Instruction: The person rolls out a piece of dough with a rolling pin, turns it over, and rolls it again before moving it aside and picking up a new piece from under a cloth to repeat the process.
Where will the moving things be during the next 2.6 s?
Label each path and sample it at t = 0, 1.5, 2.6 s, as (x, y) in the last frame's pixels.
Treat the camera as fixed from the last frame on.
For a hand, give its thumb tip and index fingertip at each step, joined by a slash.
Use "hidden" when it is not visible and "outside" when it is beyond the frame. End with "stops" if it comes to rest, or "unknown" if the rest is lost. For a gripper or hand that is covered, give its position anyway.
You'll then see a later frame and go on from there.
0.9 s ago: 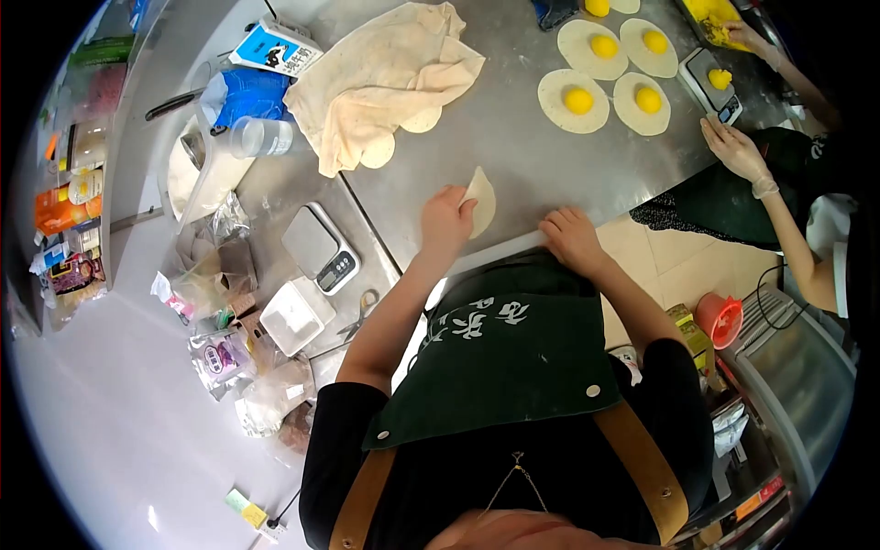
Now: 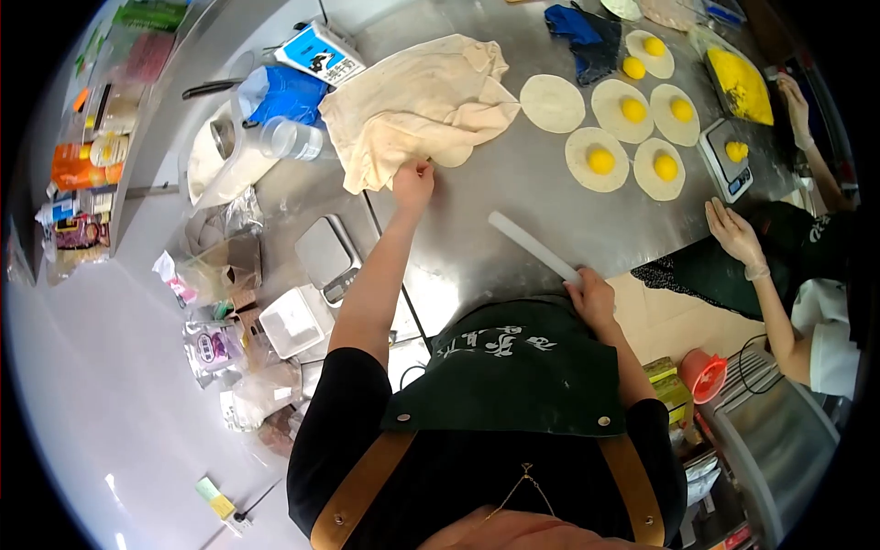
white rolling pin: (535, 247) (547, 230) (543, 232)
left hand: (429, 168)/(426, 167) (460, 177)/(449, 178) (353, 212)/(353, 210)

